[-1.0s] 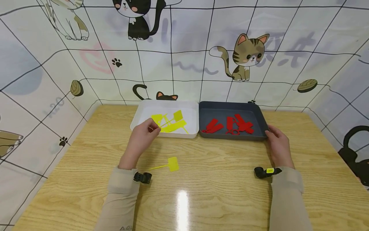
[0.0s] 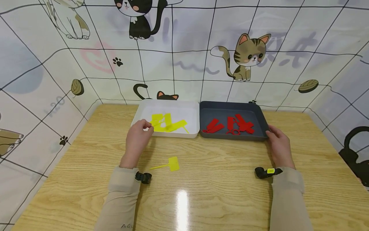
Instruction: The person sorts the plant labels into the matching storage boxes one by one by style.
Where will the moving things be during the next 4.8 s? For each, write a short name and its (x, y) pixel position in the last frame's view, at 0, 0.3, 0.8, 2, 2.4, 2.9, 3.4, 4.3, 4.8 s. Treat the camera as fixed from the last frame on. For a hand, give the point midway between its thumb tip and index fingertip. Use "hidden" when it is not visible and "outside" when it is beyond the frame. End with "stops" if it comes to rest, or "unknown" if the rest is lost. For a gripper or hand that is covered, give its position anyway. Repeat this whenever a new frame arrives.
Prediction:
left hand: (154, 128) (155, 130) (151, 129) (157, 131) (163, 133) (167, 139) (167, 148) (178, 162) (175, 163)

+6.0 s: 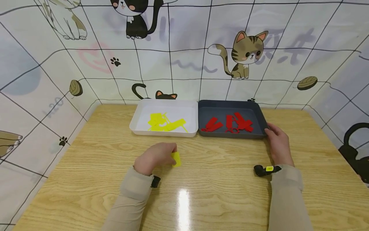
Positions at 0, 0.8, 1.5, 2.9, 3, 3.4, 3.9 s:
yellow T-shaped plant label: (176, 159) (175, 150) (176, 143) (177, 138) (175, 136) (177, 131) (178, 119)
left hand: (177, 159) (172, 152) (175, 147) (174, 138) (173, 136) (175, 134) (184, 131)

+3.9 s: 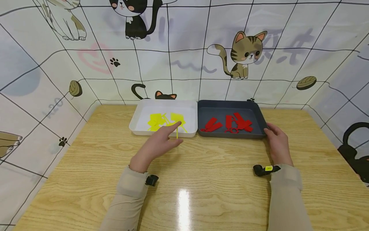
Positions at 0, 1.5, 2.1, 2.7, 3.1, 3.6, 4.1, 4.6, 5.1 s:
yellow T-shaped plant label: (177, 119) (175, 121) (165, 122) (162, 120) (161, 119) (159, 118) (158, 119) (159, 119) (163, 120)
left hand: (184, 131) (176, 128) (174, 130) (172, 130) stops

